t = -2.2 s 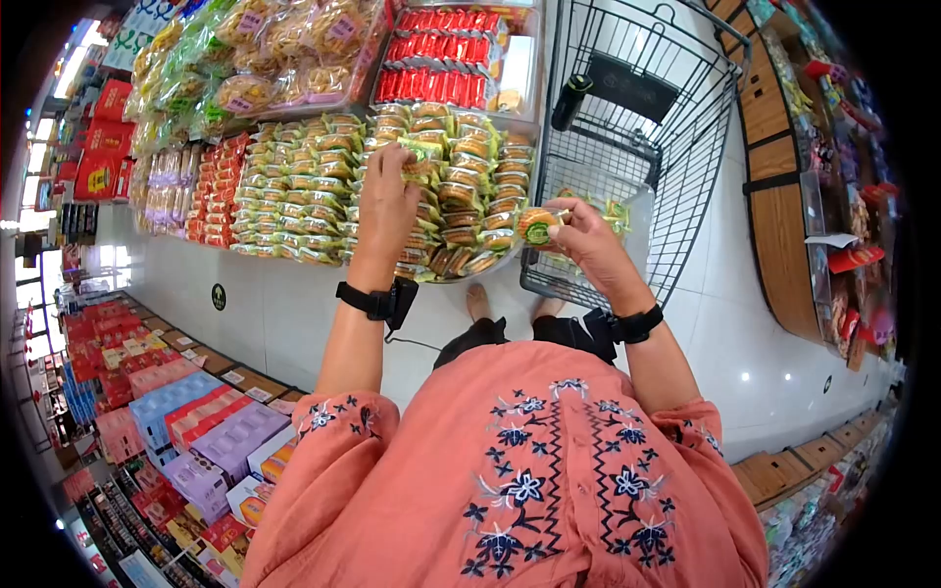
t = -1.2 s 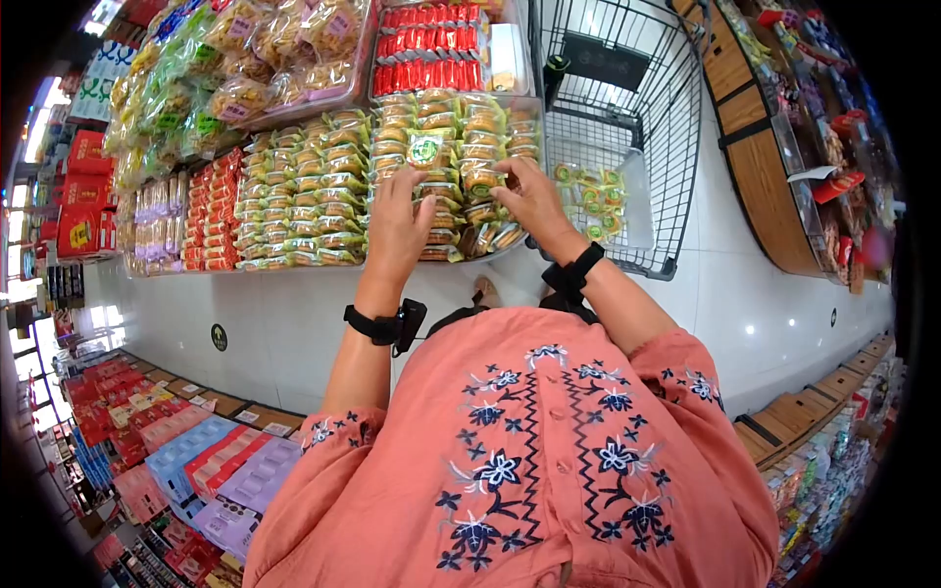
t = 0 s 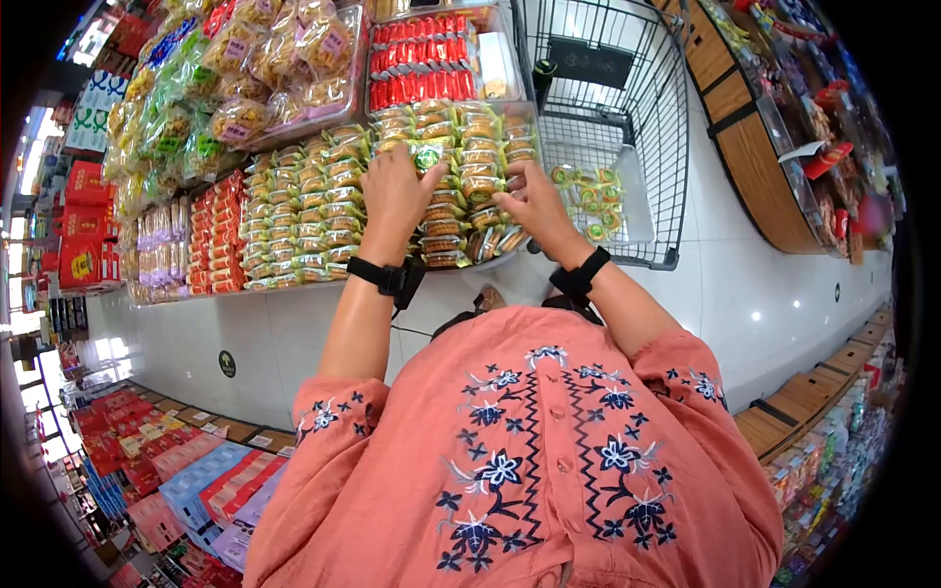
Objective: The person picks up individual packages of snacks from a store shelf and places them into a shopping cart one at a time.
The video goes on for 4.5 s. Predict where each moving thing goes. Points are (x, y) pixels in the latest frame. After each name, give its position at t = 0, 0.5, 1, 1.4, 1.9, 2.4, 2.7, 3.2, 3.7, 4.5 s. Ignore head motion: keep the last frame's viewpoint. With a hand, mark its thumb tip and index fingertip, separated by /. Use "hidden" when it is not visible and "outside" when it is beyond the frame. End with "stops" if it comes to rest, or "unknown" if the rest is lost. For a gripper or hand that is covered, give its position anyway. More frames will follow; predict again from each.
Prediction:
green-wrapped round pastry: (428, 157) (432, 151) (491, 199) (489, 198) (488, 198) (486, 198) (486, 199) (494, 200) (496, 197) (512, 177)
left hand: (440, 171)/(405, 153) (440, 166)/(410, 132) (491, 214)/(488, 161) (478, 210)/(477, 188) (477, 209)/(473, 191) (472, 206)/(468, 191) (471, 207)/(468, 189) (491, 209)/(486, 193) (484, 205)/(482, 189) (625, 183)/(616, 175)
right hand: (498, 196)/(509, 173) (517, 175)/(521, 164) (502, 196)/(507, 196) (496, 210)/(499, 200) (499, 212)/(500, 193) (499, 209)/(506, 195) (498, 213)/(508, 194) (505, 215)/(516, 199) (521, 196)/(529, 187) (626, 184)/(622, 187)

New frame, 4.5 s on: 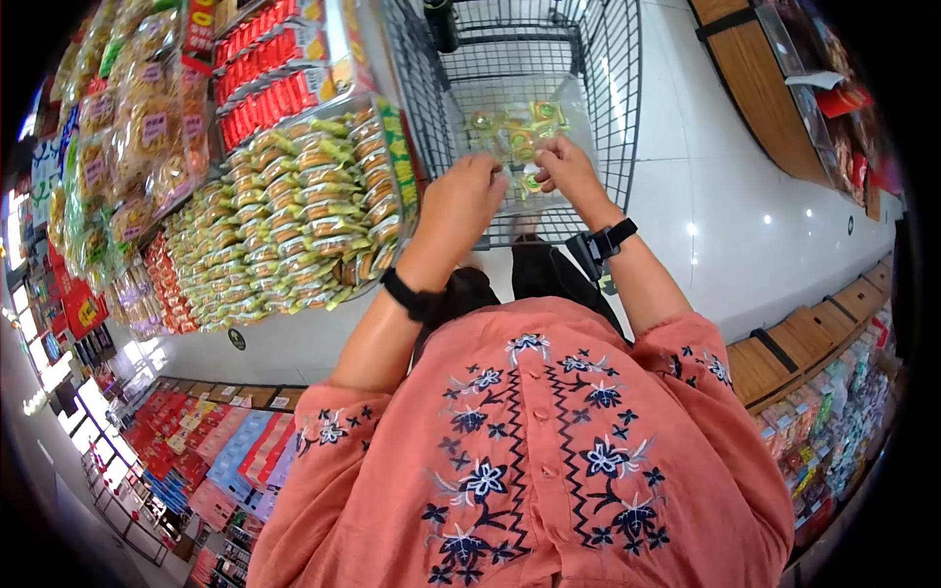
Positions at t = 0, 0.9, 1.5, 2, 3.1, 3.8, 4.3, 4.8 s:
green-wrapped round pastry: hidden (489, 154) (490, 153) (547, 157) (318, 281) (323, 270) (325, 259) (325, 269)
left hand: (504, 180)/(492, 167) (499, 174)/(480, 168) (506, 176)/(482, 168) (544, 161)/(546, 149) (295, 295)/(285, 278) (320, 281)/(303, 267) (322, 275)/(311, 264) (317, 281)/(303, 273)
right hand: (537, 152)/(535, 151) (571, 171)/(566, 173) (569, 190)/(564, 191) (592, 158)/(584, 150) (352, 285)/(334, 268) (346, 272)/(333, 261) (348, 265)/(333, 254) (349, 275)/(342, 255)

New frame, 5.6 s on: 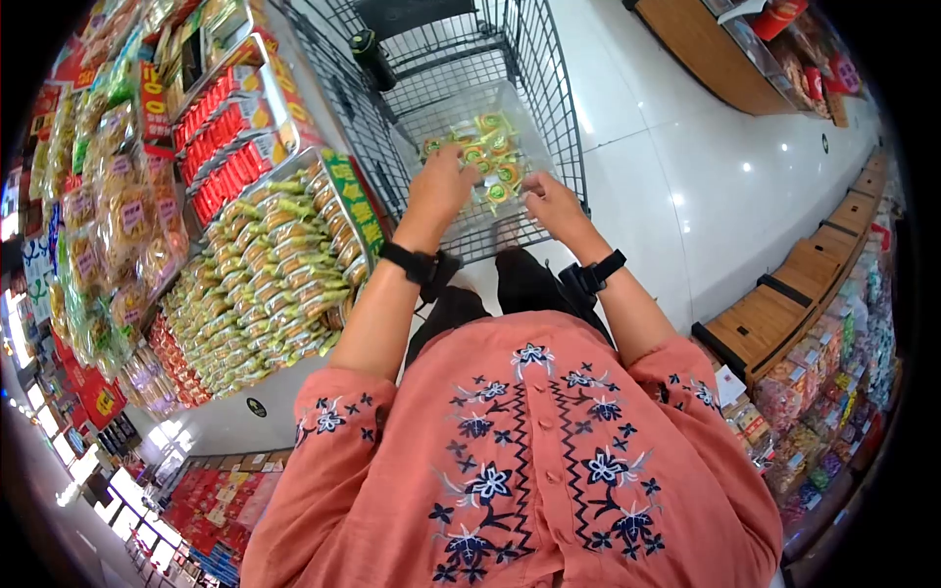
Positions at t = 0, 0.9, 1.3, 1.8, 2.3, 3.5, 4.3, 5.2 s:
green-wrapped round pastry: hidden (454, 165) (468, 159) (486, 180) (363, 320) (308, 344) (317, 336) (315, 328)
left hand: (474, 168)/(456, 152) (461, 173)/(428, 167) (473, 160)/(467, 158) (482, 177)/(478, 155) (364, 325)/(353, 296) (309, 350)/(292, 343) (318, 338)/(296, 328) (412, 278)/(402, 268)
right hand: (524, 196)/(524, 187) (538, 189)/(534, 187) (538, 177)/(533, 175) (503, 161)/(498, 159) (380, 317)/(381, 291) (338, 329)/(330, 313) (345, 322)/(333, 305) (463, 243)/(466, 234)

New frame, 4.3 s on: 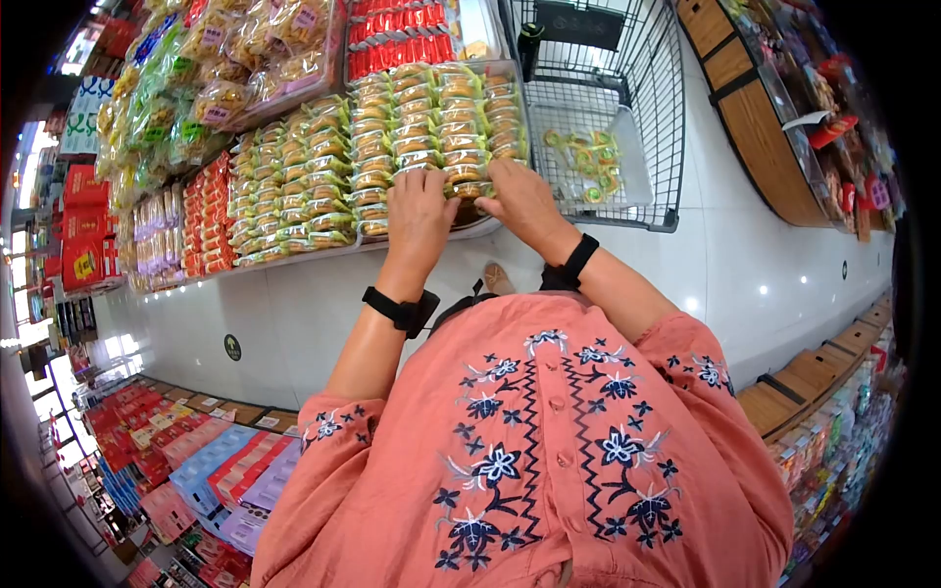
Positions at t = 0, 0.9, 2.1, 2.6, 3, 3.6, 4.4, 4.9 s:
green-wrapped round pastry: (468, 190) (501, 159) hidden hidden hidden hidden hidden hidden
green-wrapped round pastry: hidden hidden (607, 174) (665, 137) (630, 143) (496, 190) (463, 206) (463, 211)
left hand: (454, 201)/(446, 175) (601, 159)/(590, 153) (604, 183)/(603, 180) (668, 132)/(657, 139) (631, 142)/(618, 134) (439, 195)/(431, 180) (444, 216)/(434, 201) (450, 226)/(450, 210)
right hand: (483, 202)/(490, 175) (596, 190)/(598, 186) (662, 191)/(654, 194) (689, 156)/(680, 159) (642, 143)/(632, 143) (518, 194)/(515, 175) (479, 209)/(476, 192) (478, 215)/(482, 204)

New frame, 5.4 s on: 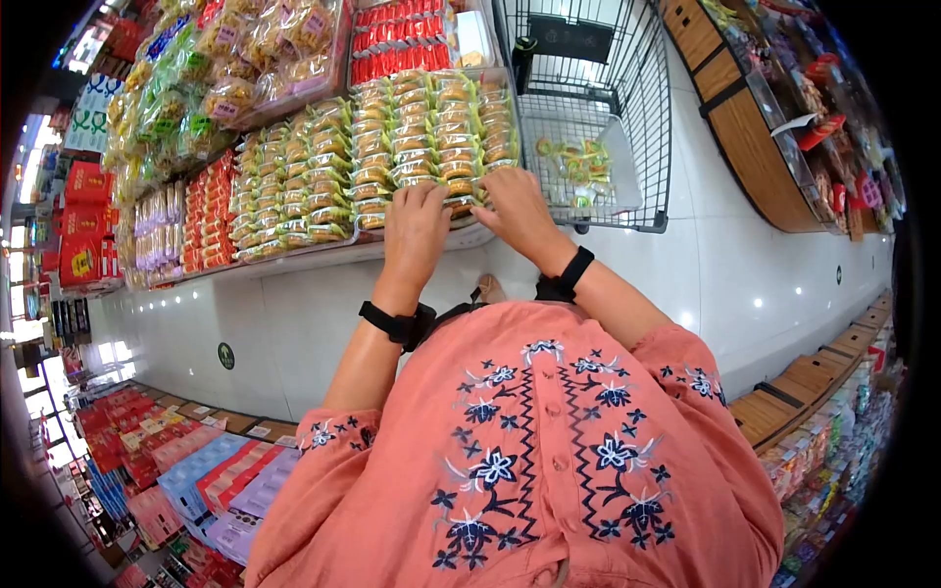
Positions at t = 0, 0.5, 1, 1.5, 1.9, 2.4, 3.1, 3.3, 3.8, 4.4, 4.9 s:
green-wrapped round pastry: hidden hidden hidden (584, 169) (584, 169) (579, 166) (625, 127) (630, 105) (601, 102) (525, 80) (493, 61)
left hand: (446, 211)/(446, 188) (454, 185)/(447, 162) (564, 198)/(560, 175) (609, 161)/(597, 149) (589, 163)/(583, 153) (581, 179)/(579, 166) (626, 124)/(617, 130) (629, 101)/(623, 108) (598, 84)/(585, 85) (513, 83)/(495, 67) (479, 74)/(478, 53)
right hand: (476, 207)/(483, 187) (501, 180)/(507, 176) (589, 201)/(585, 195) (636, 159)/(631, 160) (629, 173)/(623, 174) (624, 181)/(618, 184) (645, 138)/(637, 142) (653, 103)/(640, 108) (609, 89)/(600, 95) (540, 80)/(537, 82) (505, 70)/(505, 61)

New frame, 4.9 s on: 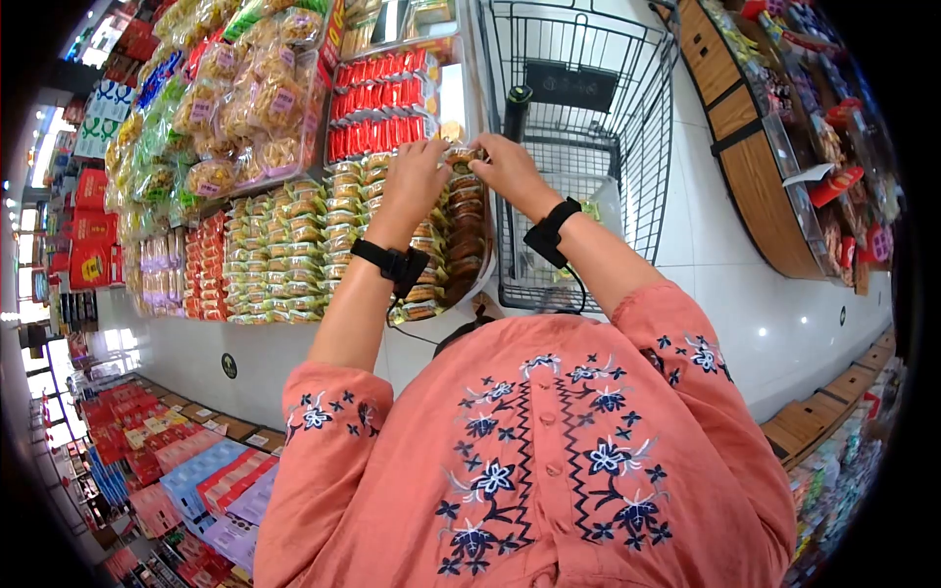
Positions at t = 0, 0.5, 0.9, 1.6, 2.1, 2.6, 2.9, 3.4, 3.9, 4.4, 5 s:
left hand: (445, 169)/(444, 144) (440, 163)/(437, 142) (451, 163)/(447, 145) (450, 164)/(446, 150) (451, 166)/(447, 148) (450, 166)/(443, 144) (461, 162)/(451, 138) (572, 243)/(564, 233) (575, 245)/(565, 239) stops
right hand: (473, 163)/(475, 150) (462, 159)/(464, 146) (478, 159)/(473, 142) (480, 158)/(479, 149) (482, 157)/(481, 149) (485, 160)/(489, 144) (526, 168)/(528, 162) (588, 237)/(588, 238) (587, 229)/(594, 229) (582, 235)/(592, 238) (589, 232)/(587, 235)

